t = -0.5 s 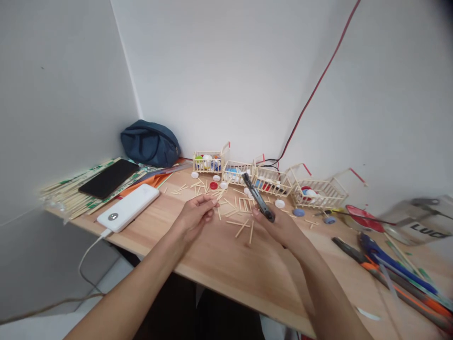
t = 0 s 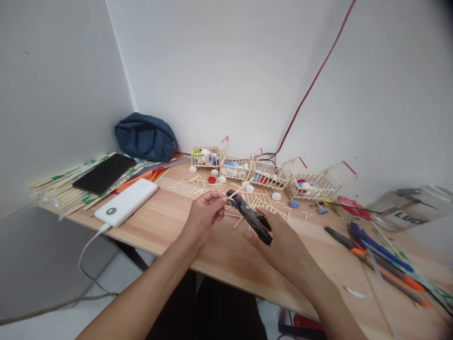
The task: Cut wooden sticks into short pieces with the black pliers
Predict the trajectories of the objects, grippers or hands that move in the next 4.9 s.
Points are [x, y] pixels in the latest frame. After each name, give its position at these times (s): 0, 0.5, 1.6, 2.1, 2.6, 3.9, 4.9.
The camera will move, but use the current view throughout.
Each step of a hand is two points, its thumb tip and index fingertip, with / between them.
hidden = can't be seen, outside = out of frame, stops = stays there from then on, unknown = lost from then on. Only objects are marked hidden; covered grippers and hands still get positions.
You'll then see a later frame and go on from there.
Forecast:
black pliers: [250, 216] [246, 219] [242, 219] [237, 212] [237, 212] [234, 212] [239, 217]
left hand: [229, 199]/[225, 199] [232, 202]/[226, 203] [232, 205]/[229, 205] [225, 202]/[223, 203] [224, 203]/[225, 204] [219, 205]/[221, 214] [224, 211]/[224, 222]
right hand: [250, 230]/[253, 214] [245, 233]/[248, 220] [240, 231]/[248, 235] [234, 222]/[244, 234] [234, 221]/[240, 234] [230, 222]/[242, 239] [240, 230]/[247, 245]

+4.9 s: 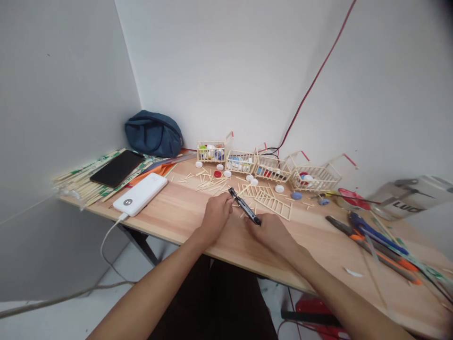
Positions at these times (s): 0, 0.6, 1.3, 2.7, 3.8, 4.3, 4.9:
black pliers: [245, 207] [267, 202] [332, 190] [274, 232] [277, 234] [295, 224] [297, 220]
short wooden stick: [241, 194] hidden hidden [256, 179] [255, 180] [254, 186] [254, 194]
left hand: [232, 201]/[232, 211] [199, 184]/[200, 186] [249, 195]/[244, 198] [256, 183]/[255, 185] [257, 186]/[251, 189] [242, 199]/[241, 204] [241, 203]/[241, 207]
right hand: [247, 218]/[253, 232] [263, 209]/[270, 229] [320, 192]/[306, 198] [286, 239]/[282, 226] [283, 237]/[283, 227] [289, 227]/[290, 220] [289, 223]/[291, 220]

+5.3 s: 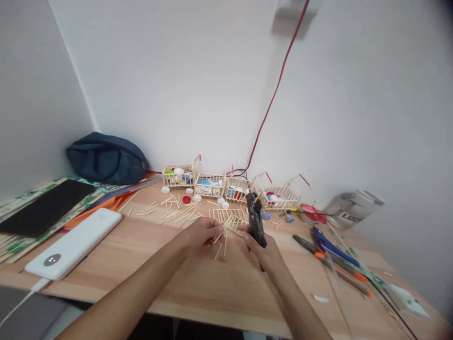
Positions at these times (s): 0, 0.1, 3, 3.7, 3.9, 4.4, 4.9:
black pliers: [256, 221] [253, 216] [316, 204] [229, 242] [227, 240] [232, 236] [238, 230]
left hand: [228, 228]/[222, 236] [232, 233]/[224, 240] [214, 232]/[216, 236] [218, 243]/[224, 247] [215, 251]/[223, 248] [211, 255]/[215, 256] [210, 261]/[220, 254]
right hand: [245, 235]/[242, 230] [238, 229]/[237, 228] [298, 215]/[301, 222] [240, 257]/[239, 258] [239, 257]/[236, 258] [237, 253]/[236, 262] [241, 249]/[245, 258]

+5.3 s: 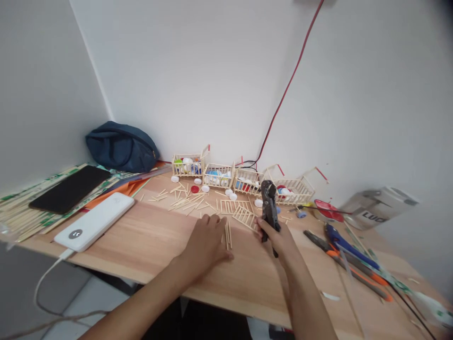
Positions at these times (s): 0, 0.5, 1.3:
black pliers: [270, 210] [271, 215] [283, 214]
left hand: [231, 256]/[227, 225] [235, 251]/[235, 226] [105, 193]/[110, 188]

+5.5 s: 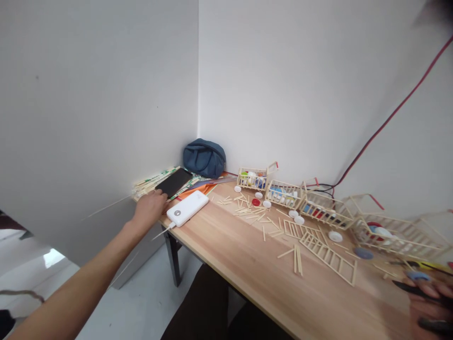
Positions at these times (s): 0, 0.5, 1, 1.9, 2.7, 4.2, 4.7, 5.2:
black pliers: hidden hidden [397, 283] [388, 324] stops
long wooden chopstick: hidden hidden [202, 179] [329, 235] [281, 210] [301, 216] [291, 212] [269, 193]
long wooden chopstick: hidden hidden [202, 179] [325, 235] [280, 212] [301, 218] [290, 214] [267, 194]
green-printed clear chopstick wrapper: hidden hidden [202, 179] [329, 239] [281, 215] [313, 262] [341, 303] hidden

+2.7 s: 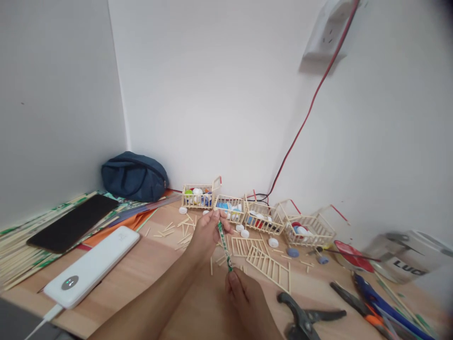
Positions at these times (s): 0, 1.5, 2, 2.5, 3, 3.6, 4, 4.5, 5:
long wooden chopstick: [224, 243] [244, 245] [234, 244] [213, 222] [229, 239] [236, 254] [235, 264] [230, 285] [156, 272]
long wooden chopstick: [224, 243] [244, 245] [234, 244] [210, 220] [226, 238] [234, 253] [235, 263] [237, 282] [252, 282]
green-printed clear chopstick wrapper: [225, 246] [259, 300] outside hidden hidden hidden hidden hidden hidden
left hand: [219, 210]/[225, 217] [248, 239]/[252, 252] [229, 223]/[231, 228] [202, 204]/[206, 210] [218, 216]/[223, 218] [226, 221]/[229, 224] [237, 230]/[237, 235] [245, 242]/[235, 253] [179, 240]/[172, 241]
right hand: [232, 272]/[232, 294] [247, 252]/[242, 270] [249, 267]/[247, 289] [328, 305]/[323, 330] [430, 293]/[422, 286] [389, 267]/[379, 264] [239, 278]/[236, 276] [234, 274]/[238, 284] [252, 279]/[254, 289]

